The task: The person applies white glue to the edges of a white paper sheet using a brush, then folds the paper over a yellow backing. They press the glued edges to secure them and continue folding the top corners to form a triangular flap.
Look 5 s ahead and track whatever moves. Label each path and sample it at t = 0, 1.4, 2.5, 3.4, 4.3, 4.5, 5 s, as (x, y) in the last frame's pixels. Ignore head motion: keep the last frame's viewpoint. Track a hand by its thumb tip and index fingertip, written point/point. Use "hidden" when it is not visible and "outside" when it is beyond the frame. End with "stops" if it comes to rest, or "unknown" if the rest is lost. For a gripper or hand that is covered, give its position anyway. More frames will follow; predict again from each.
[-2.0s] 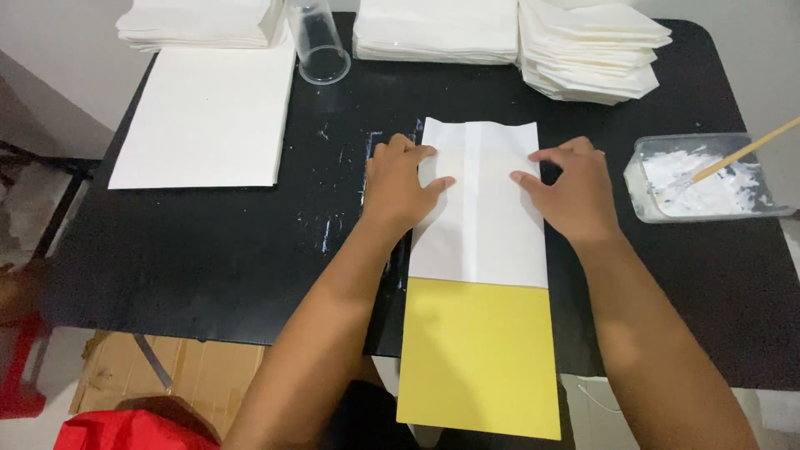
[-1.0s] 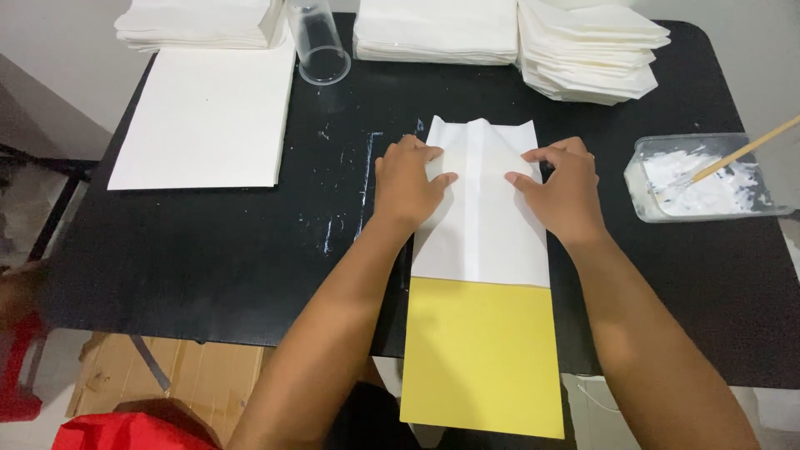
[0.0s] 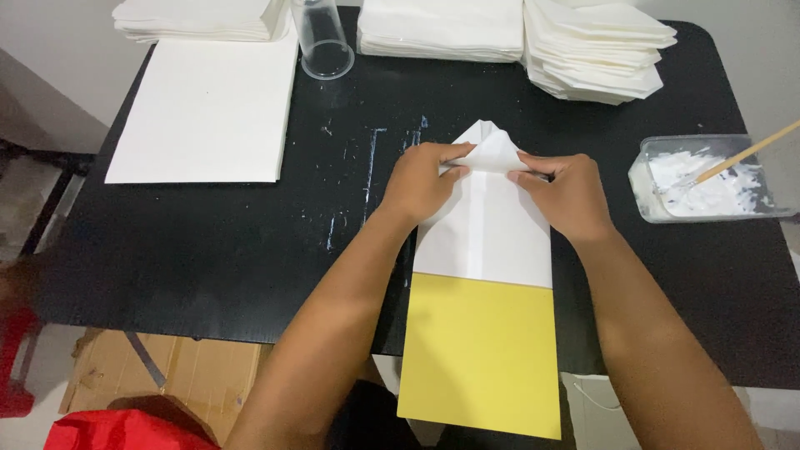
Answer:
left hand: (460, 169)/(471, 152) (481, 238)/(494, 216) (482, 212)/(498, 175) (497, 213)/(502, 177) (489, 226)/(509, 187) (477, 260)/(478, 244) (454, 206)/(473, 187)
right hand: (517, 179)/(518, 159) (501, 179)/(499, 160) (476, 215)/(504, 156) (512, 173)/(508, 154) (521, 167)/(510, 152) (513, 174)/(508, 154) (508, 218)/(496, 186)

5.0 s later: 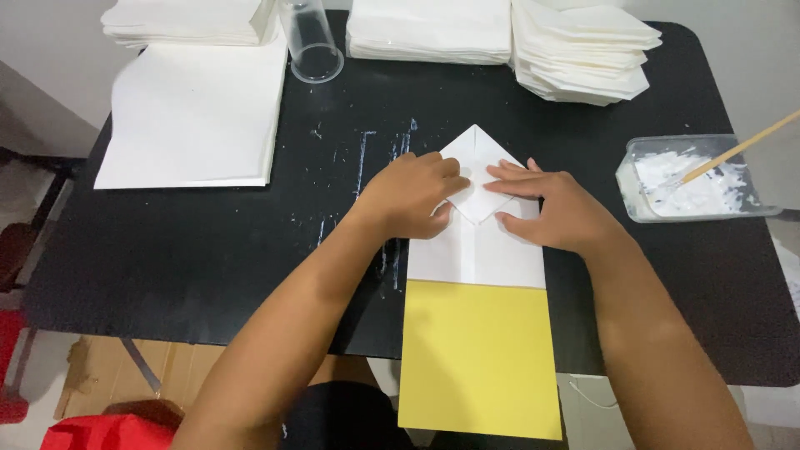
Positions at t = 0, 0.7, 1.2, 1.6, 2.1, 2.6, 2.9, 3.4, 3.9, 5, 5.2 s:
white paper bag with yellow backing: (476, 267) (476, 267) (476, 267) (474, 268) (463, 273) (465, 274) (464, 275) (469, 274) (478, 278) (476, 304) (475, 306)
left hand: (443, 207)/(462, 188) (455, 205)/(467, 196) (456, 209)/(460, 200) (457, 211)/(464, 192) (454, 191)/(461, 180) (456, 192)/(467, 181) (458, 190)/(466, 190) (471, 186)/(460, 165) (474, 186)/(455, 150) (465, 187)/(461, 169) (466, 188)/(461, 173)
right hand: (497, 219)/(485, 187) (484, 213)/(473, 196) (479, 218)/(473, 215) (477, 212)/(472, 212) (484, 177)/(478, 172) (483, 179)/(478, 172) (491, 171)/(491, 154) (497, 191)/(528, 156) (487, 195)/(509, 122) (463, 222)/(476, 145) (457, 226)/(470, 146)

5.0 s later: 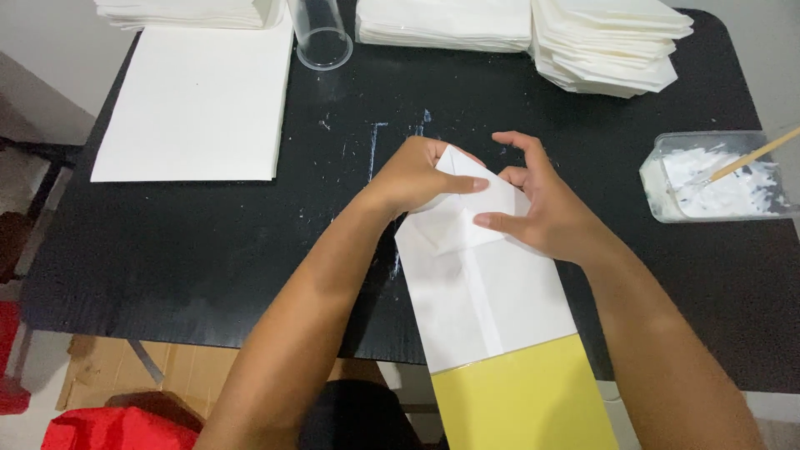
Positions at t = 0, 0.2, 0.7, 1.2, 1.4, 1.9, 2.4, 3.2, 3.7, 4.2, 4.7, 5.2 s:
white paper bag with yellow backing: (495, 310) (494, 313) (498, 308) (502, 313) (505, 310) (504, 308) (506, 308) (500, 315) (499, 317) (506, 315) (509, 300) (509, 303)
left hand: (486, 187)/(479, 167) (487, 188)/(480, 172) (481, 189)/(474, 167) (475, 186)/(474, 176) (469, 184)/(470, 171) (463, 176)/(464, 165) (478, 178)/(486, 159) (486, 175)/(500, 164) (492, 175)/(504, 170) (482, 175)/(492, 159) (474, 175)/(481, 152) (487, 201)/(489, 154)
right hand: (482, 224)/(496, 142) (476, 228)/(490, 143) (488, 220)/(504, 134) (491, 217)/(503, 142) (493, 218)/(506, 142) (501, 208)/(515, 140) (505, 205)/(521, 138) (496, 208)/(504, 146) (488, 212)/(494, 149) (502, 207)/(507, 149) (513, 185)/(513, 162) (502, 166)/(501, 153)

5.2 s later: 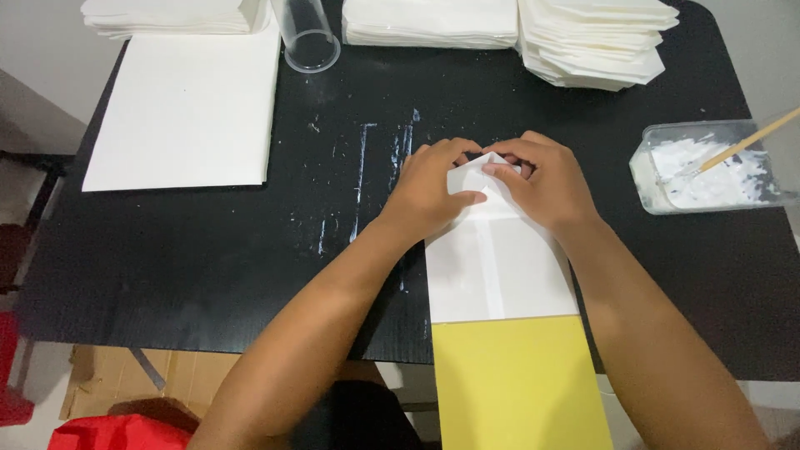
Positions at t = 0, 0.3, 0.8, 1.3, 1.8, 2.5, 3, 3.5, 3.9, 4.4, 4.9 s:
white paper bag with yellow backing: (502, 299) (504, 301) (500, 304) (498, 306) (487, 308) stops
wooden glue brush: (746, 141) (746, 141) (746, 141) (746, 141) (746, 141) (746, 141) (746, 141) (746, 141) (746, 141) (795, 117) outside
left hand: (477, 198)/(478, 150) (479, 198)/(480, 158) (475, 195)/(481, 173) (479, 210)/(475, 184) (479, 221)/(490, 205) (491, 227)/(495, 194) (494, 221)/(497, 193) (473, 229)/(476, 210) (469, 227)/(473, 211) (476, 230)/(478, 222) (474, 231)/(481, 222)
right hand: (491, 163)/(490, 150) (488, 161)/(484, 155) (493, 180)/(487, 183) (491, 204)/(484, 201) (494, 216)/(491, 185) (497, 219)/(494, 187) (501, 213)/(495, 188) (505, 209)/(494, 191) (565, 144)/(570, 142) (781, 106)/(781, 115) outside

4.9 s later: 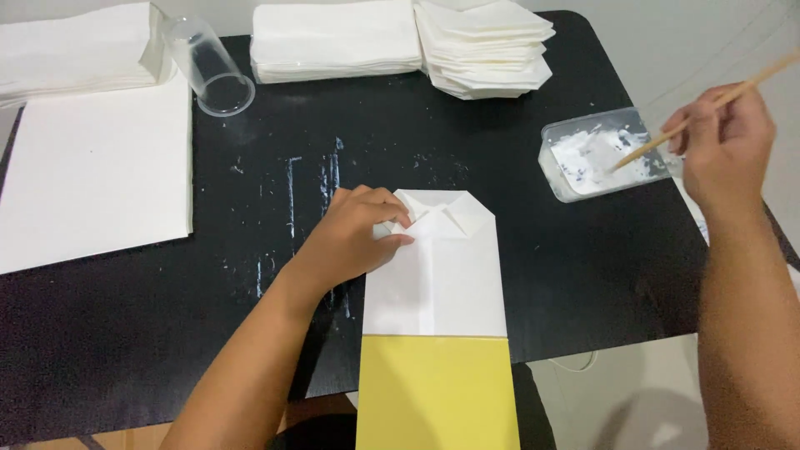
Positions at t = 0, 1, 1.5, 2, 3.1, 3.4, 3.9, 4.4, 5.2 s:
wooden glue brush: (706, 112) (552, 118) (500, 152) (503, 151) (504, 150) (512, 154) (513, 155) (516, 154) (536, 152)
left hand: (405, 247)/(409, 238) (394, 245)/(407, 238) (394, 251)/(393, 232) (393, 251)/(392, 232) (396, 261)/(403, 241) stops
right hand: (715, 91)/(712, 105) (583, 88)/(577, 84) (513, 148)/(511, 143) (514, 150)/(512, 149) (517, 144)/(519, 143) (522, 151)/(522, 150) (523, 151)/(525, 151) (525, 146)/(526, 149) (562, 122)/(563, 122)

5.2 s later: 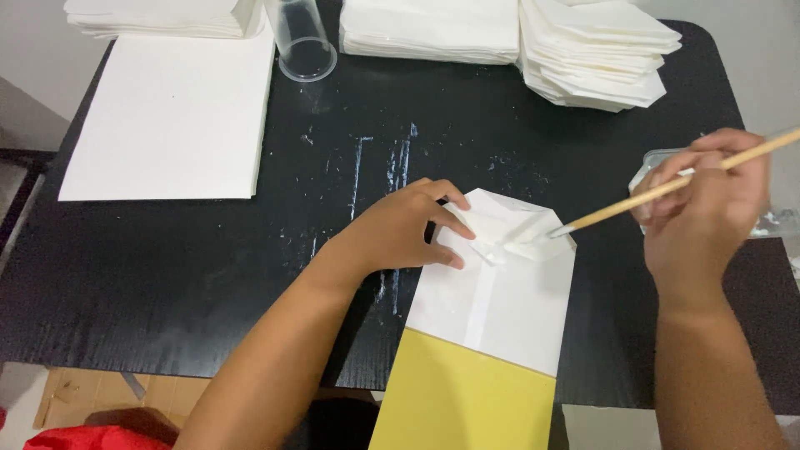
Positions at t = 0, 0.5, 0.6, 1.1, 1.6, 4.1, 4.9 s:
wooden glue brush: (680, 183) (659, 163) (670, 161) (667, 164) (703, 162) (792, 181) hidden
left hand: (459, 267)/(470, 244) (484, 284)/(504, 252) (484, 284)/(501, 252) (485, 284)/(502, 252) (497, 279)/(519, 257) (478, 282)/(504, 243) (476, 270)/(491, 246)
right hand: (695, 149)/(698, 149) (636, 160)/(639, 152) (647, 157)/(650, 149) (643, 157)/(651, 149) (687, 154)/(699, 143) outside unknown

